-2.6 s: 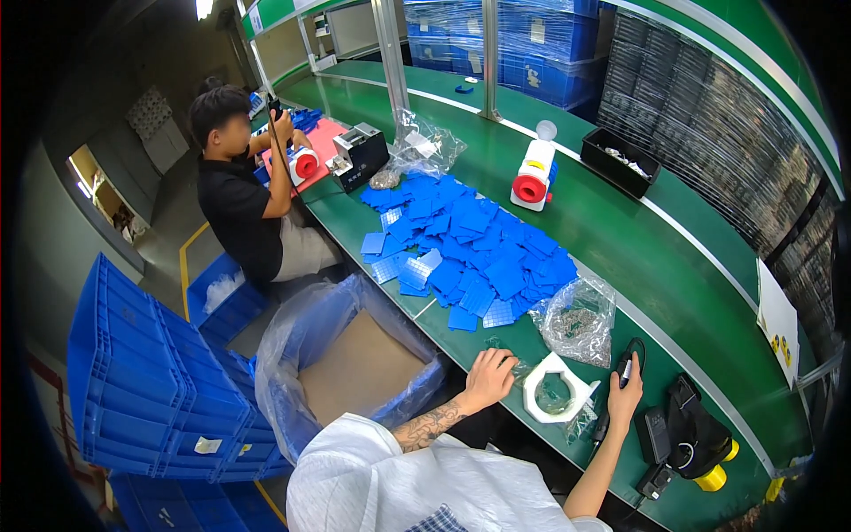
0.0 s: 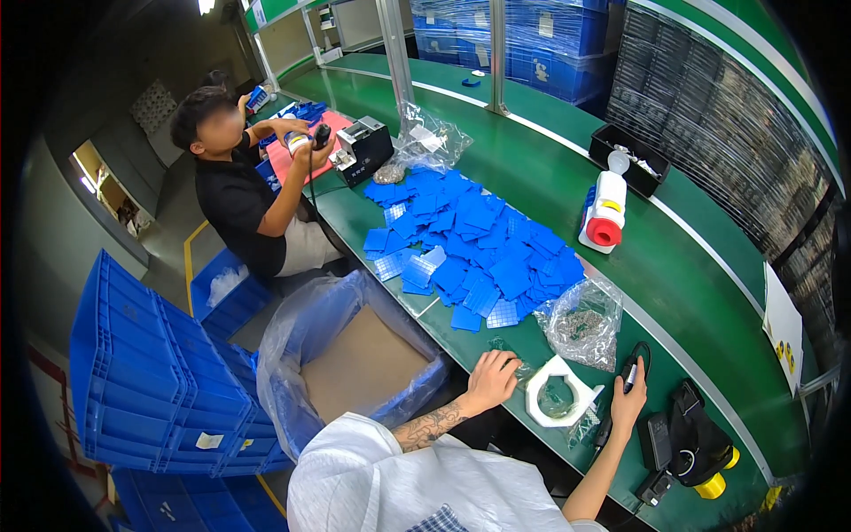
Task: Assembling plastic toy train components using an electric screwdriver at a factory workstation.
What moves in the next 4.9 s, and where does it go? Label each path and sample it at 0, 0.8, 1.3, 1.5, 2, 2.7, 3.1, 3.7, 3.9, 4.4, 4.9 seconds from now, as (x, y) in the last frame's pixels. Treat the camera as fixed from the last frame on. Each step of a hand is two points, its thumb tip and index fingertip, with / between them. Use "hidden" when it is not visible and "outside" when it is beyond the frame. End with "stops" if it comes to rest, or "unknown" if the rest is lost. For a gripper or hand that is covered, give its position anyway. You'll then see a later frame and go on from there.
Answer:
white, blue and red toy train: (605, 210) (605, 210) (631, 229) (633, 232) (478, 142) (456, 190) (477, 201) (340, 213) (341, 204) (366, 190) (359, 189)
left hand: (511, 374)/(517, 364) (507, 376)/(513, 366) (524, 387)/(525, 372) (527, 384)/(526, 371) (537, 384)/(537, 373) (544, 380)/(546, 368) (537, 380)/(538, 370) (540, 377)/(538, 365) (542, 376)/(539, 369) (543, 382)/(543, 371) (546, 382)/(546, 369)
right hand: (619, 382)/(641, 358) (626, 276)/(657, 254) (640, 242)/(670, 231) (649, 244)/(676, 236) (522, 158)/(539, 132) (542, 211)/(540, 200) (559, 231)/(554, 219) (361, 207)/(377, 195) (362, 197)/(376, 189) (377, 199)/(396, 166) (394, 227)/(395, 189)

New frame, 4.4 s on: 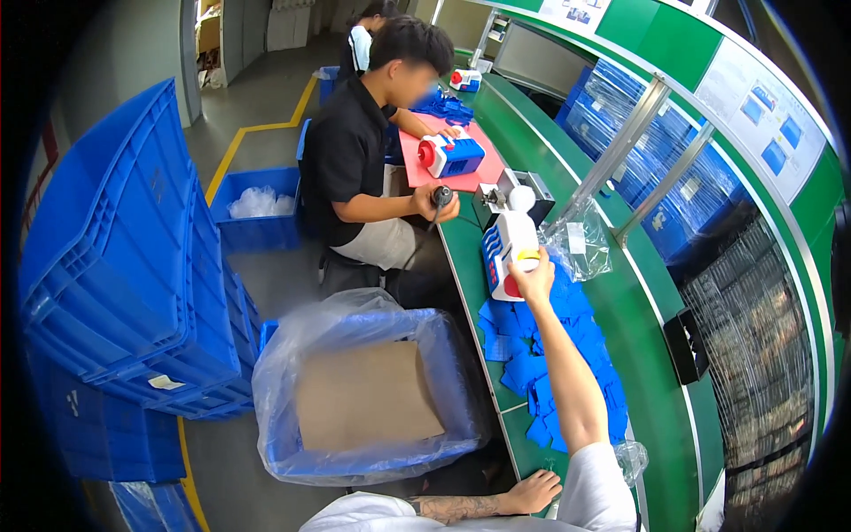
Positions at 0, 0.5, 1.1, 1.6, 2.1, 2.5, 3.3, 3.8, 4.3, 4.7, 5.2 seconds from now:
left hand: (549, 497)/(554, 489) (550, 498)/(555, 488) (533, 498)/(547, 488) (532, 491)/(543, 481) (527, 486)/(540, 478) (524, 485)/(536, 479) (509, 474)/(526, 467) (534, 476)/(534, 463) (540, 478)/(539, 465) (522, 471)/(533, 467) (528, 476)/(538, 473)
right hand: (508, 264)/(541, 245) (525, 313)/(547, 279) (481, 526)/(490, 508) (481, 518)/(475, 515) (462, 515)/(456, 514) (477, 517)/(477, 514) outside outside outside outside outside

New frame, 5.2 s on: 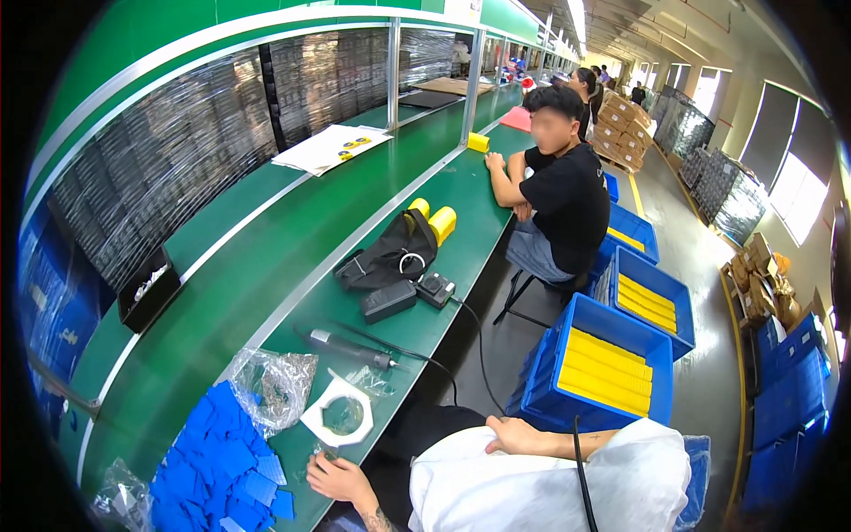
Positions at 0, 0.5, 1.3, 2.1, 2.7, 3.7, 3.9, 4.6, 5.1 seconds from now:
left hand: (329, 464)/(320, 457) (349, 453)/(336, 450) (352, 444)/(331, 438) (350, 443)/(329, 439) unknown
right hand: (483, 450)/(492, 431) (523, 454)/(514, 429) (515, 427)/(511, 419) (521, 418)/(513, 415) (523, 439)/(517, 433) (515, 444)/(511, 446) (513, 439)/(524, 441) (475, 402)/(459, 409) (488, 391)/(476, 396)

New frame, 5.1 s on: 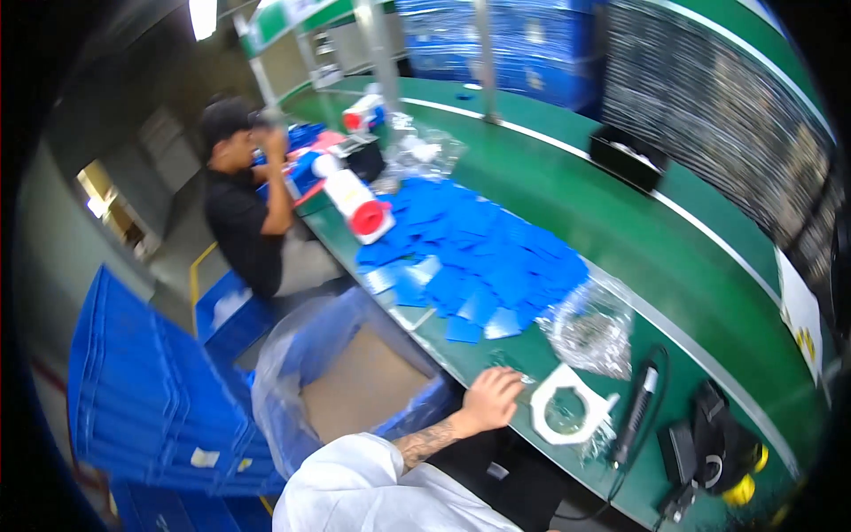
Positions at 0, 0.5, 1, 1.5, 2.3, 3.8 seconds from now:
right hand: outside (503, 446)/(509, 440) (505, 432)/(504, 442) stops

